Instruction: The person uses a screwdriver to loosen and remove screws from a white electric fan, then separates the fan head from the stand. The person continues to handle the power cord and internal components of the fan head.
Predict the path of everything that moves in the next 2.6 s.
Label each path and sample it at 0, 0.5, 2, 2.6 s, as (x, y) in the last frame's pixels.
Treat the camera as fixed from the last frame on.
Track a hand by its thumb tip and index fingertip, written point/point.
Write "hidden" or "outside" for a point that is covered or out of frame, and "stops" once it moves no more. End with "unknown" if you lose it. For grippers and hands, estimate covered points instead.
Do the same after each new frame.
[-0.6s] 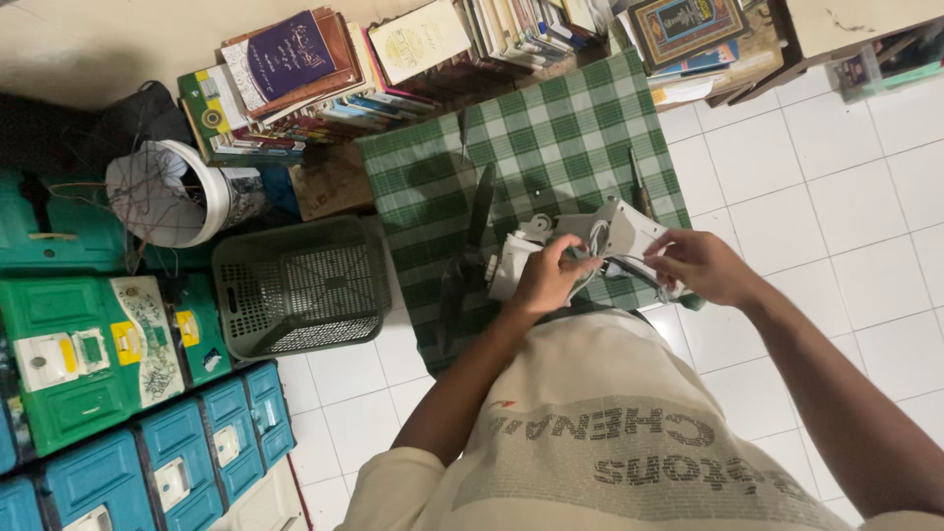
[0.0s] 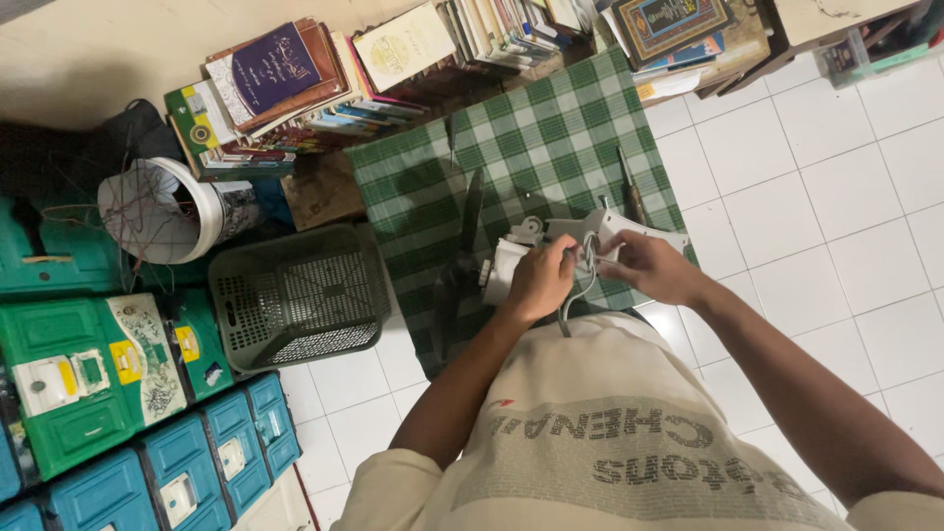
grey power cord: (586, 268) (583, 264) (582, 271) (602, 284)
left hand: (571, 257)/(574, 246) (588, 273)/(583, 242) (575, 275)/(563, 251) (595, 266)/(608, 247)
right hand: (604, 270)/(605, 260) (638, 264)/(643, 259) (601, 261)/(603, 254) (609, 253)/(607, 284)

